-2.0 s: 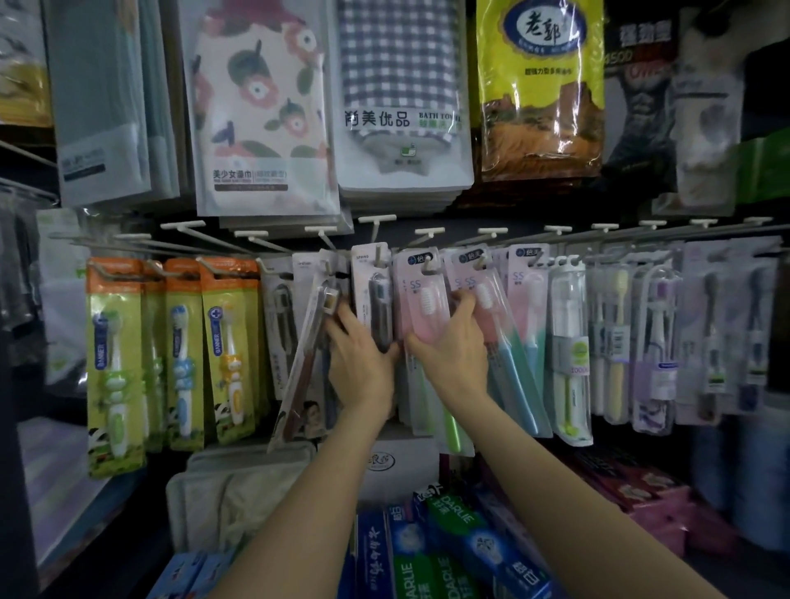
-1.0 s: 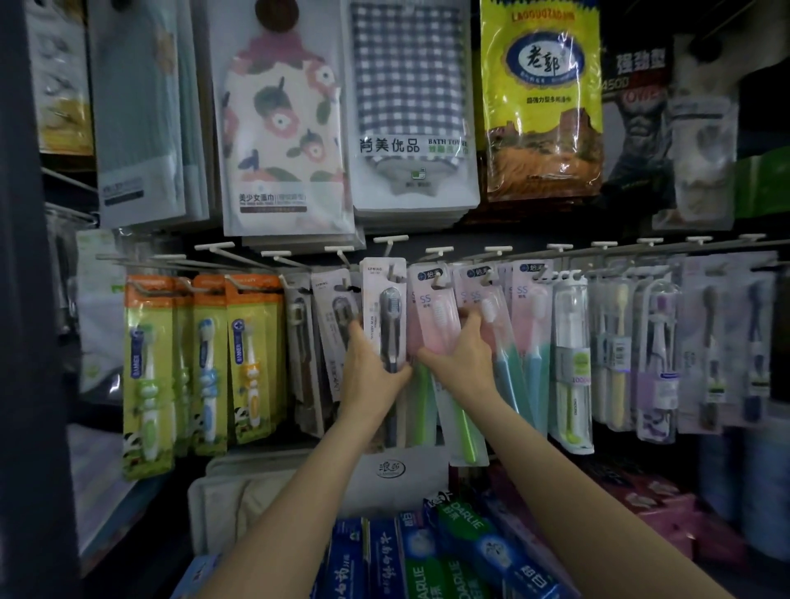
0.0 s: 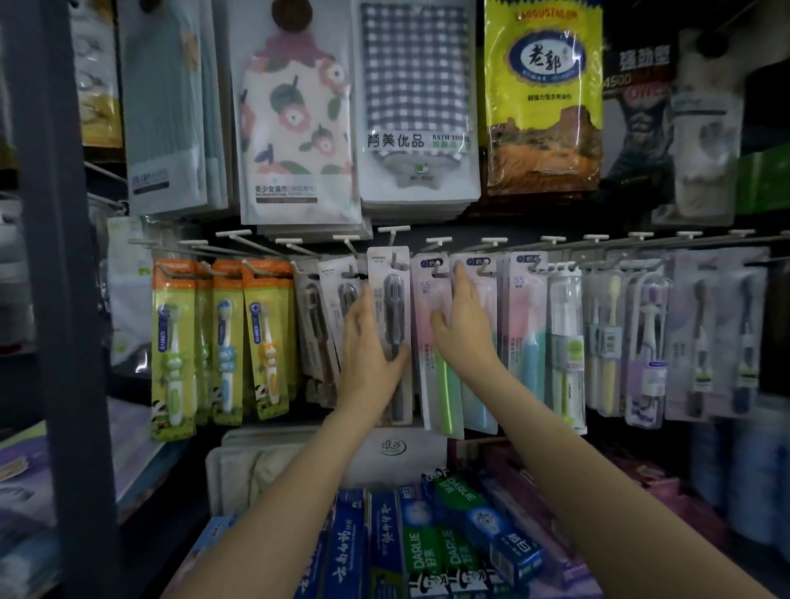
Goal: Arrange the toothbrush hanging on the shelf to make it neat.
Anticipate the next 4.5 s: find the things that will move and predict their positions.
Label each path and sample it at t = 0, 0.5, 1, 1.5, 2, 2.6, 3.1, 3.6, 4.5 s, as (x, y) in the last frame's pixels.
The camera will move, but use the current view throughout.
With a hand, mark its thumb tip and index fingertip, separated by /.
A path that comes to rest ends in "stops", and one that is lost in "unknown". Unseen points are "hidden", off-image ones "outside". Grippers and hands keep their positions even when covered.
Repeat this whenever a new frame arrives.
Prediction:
white pack with brown toothbrush: (342, 336) (342, 336) (345, 341) (352, 332) (352, 332) (356, 334) (339, 346) (351, 354) (322, 325)
left hand: (409, 343)/(364, 280) (407, 330)/(361, 266) (377, 363)/(336, 309) (279, 402)/(297, 353) (281, 399)/(297, 356) (285, 397)/(299, 353) (293, 374)/(298, 338) (320, 392)/(322, 368) (326, 368)/(301, 343)
right hand: (439, 310)/(458, 260) (443, 312)/(455, 254) (427, 330)/(430, 277) (332, 356)/(378, 323) (324, 350)/(384, 320) (331, 353)/(381, 334) (327, 361)/(352, 355) (327, 366)/(365, 360) (292, 437)/(313, 375)

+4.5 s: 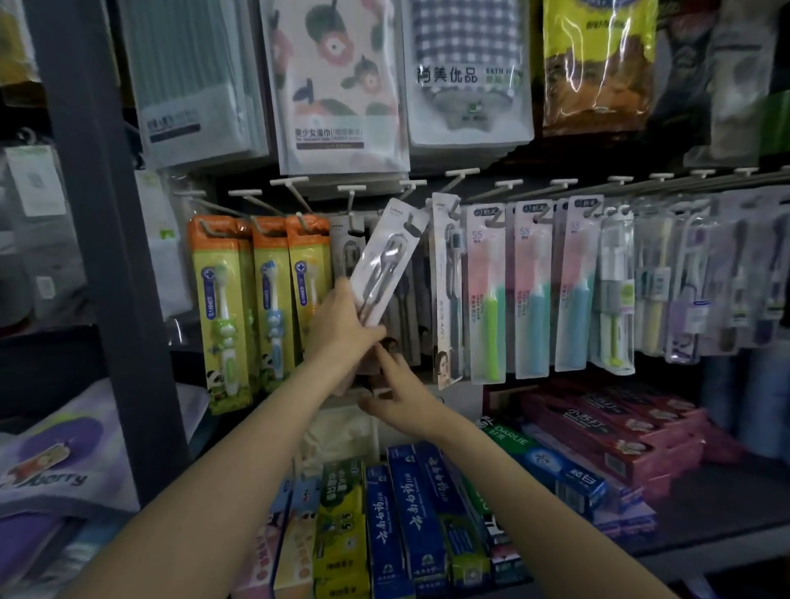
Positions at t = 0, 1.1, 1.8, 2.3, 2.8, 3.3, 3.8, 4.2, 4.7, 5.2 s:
white pack with brown toothbrush: (377, 282) (374, 271) (380, 278) (380, 295) (419, 295) (405, 297) (413, 299) (422, 297) (403, 297) (403, 297)
left hand: (383, 326)/(357, 301) (365, 312)/(347, 278) (383, 328)/(357, 298) (388, 369)/(348, 314) (428, 307)/(363, 246) (433, 299)/(372, 232) (434, 295)/(373, 236) (441, 317)/(378, 246) (307, 377)/(326, 325) (313, 342)/(330, 300)
right hand: (357, 398)/(366, 335) (378, 306)/(421, 293) (381, 339)/(424, 320) (395, 417)/(425, 393) (433, 290)/(468, 264) (427, 287)/(462, 262) (436, 284)/(464, 271) (439, 301)/(472, 274) (345, 326)/(369, 297) (339, 318)/(390, 280)

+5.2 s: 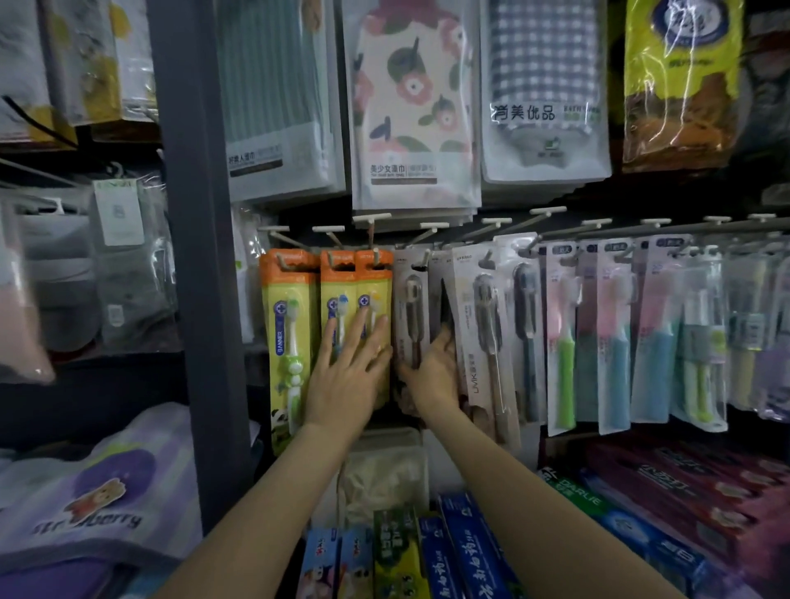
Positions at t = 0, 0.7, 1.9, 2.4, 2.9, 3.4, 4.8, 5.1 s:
white pack with brown toothbrush: (412, 327) (411, 330) (422, 350) (408, 337) (421, 339) (418, 336) (421, 343) (424, 348)
left hand: (371, 380)/(390, 337) (346, 387)/(364, 344) (351, 393)/(373, 348) (389, 390)/(395, 344) (433, 345)/(397, 325) (446, 342)/(403, 315) (442, 323)/(391, 265) (440, 303)/(406, 243)
right hand: (397, 355)/(450, 317) (392, 345)/(413, 322) (380, 388)/(409, 364) (448, 451)/(462, 410) (463, 352)/(485, 332) (457, 348)/(472, 337) (485, 330)/(514, 266) (475, 306)/(492, 250)

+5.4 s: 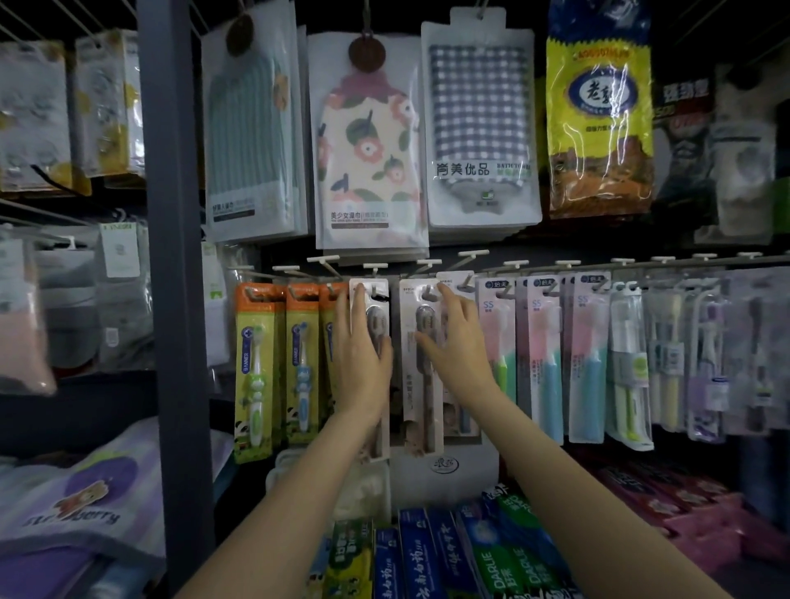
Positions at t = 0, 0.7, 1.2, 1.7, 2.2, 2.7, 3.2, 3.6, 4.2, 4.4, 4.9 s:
left hand: (381, 330)/(358, 279) (448, 390)/(396, 347) (432, 390)/(385, 342) (439, 393)/(386, 342) (444, 403)/(393, 353) (433, 439)/(413, 380) (446, 413)/(454, 345) (433, 377)/(450, 324) (426, 415)/(433, 344) (432, 411)/(437, 343) (448, 456)/(461, 395)
right hand: (418, 328)/(440, 278) (451, 372)/(476, 341) (450, 365)/(469, 329) (457, 364)/(471, 321) (454, 399)/(484, 339) (501, 392)/(521, 350) (484, 365)/(514, 321) (487, 327)/(497, 315) (479, 335)/(479, 337) (476, 337)/(477, 338) (514, 373)/(516, 361)

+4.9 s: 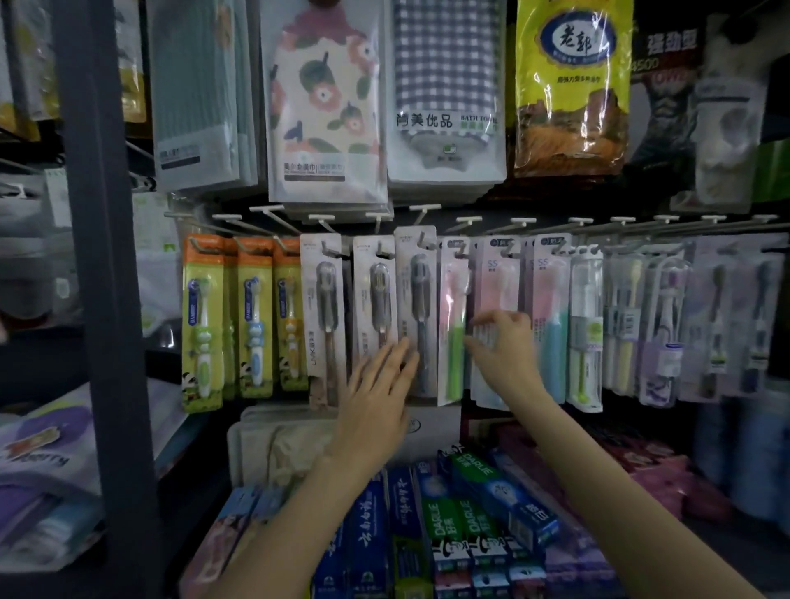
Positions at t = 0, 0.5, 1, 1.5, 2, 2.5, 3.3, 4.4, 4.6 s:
left hand: (398, 412)/(412, 354) (452, 374)/(452, 335) (442, 358)/(440, 345) (439, 359)/(436, 348) (433, 358)/(430, 346) (475, 288)/(474, 242) (494, 345)/(505, 303) (523, 413)/(539, 369) (524, 414)/(538, 371)
right hand: (465, 333)/(469, 321) (489, 345)/(516, 316) (506, 343)/(518, 298) (510, 340)/(517, 296) (512, 346)/(522, 302) (497, 291)/(490, 258) (548, 311)/(544, 281) (585, 371)/(580, 343) (578, 379)/(589, 341)

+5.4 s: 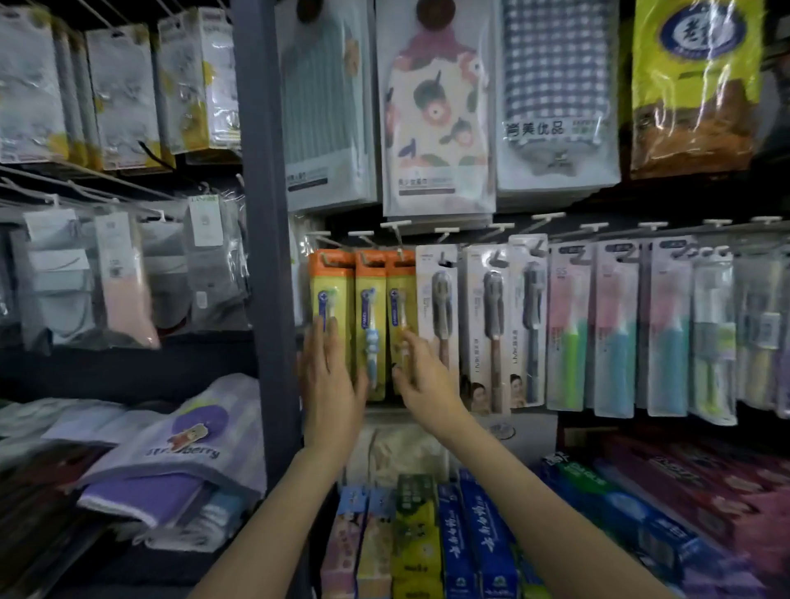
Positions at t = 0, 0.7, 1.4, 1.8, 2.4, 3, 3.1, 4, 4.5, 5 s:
yellow pack with orange kids' toothbrush: (402, 327) (406, 324) (411, 323) (407, 323) (409, 331) (403, 334) (400, 334) (384, 325) (380, 328) (395, 327)
left hand: (361, 366)/(331, 314) (356, 347)/(305, 303) (357, 350)/(312, 320) (345, 355)/(307, 323) (355, 354)/(315, 317) (382, 386)/(371, 367) (380, 389)/(369, 369) (391, 350)/(383, 347) (385, 350)/(368, 322) (390, 378)/(357, 330)
right hand: (394, 363)/(400, 324) (396, 363)/(420, 330) (392, 348)/(423, 324) (389, 351)/(404, 333) (389, 353)/(409, 342) (364, 357)/(405, 342) (361, 351)/(400, 347) (395, 367)/(382, 356) (419, 371)/(404, 357) (406, 398)/(403, 402)

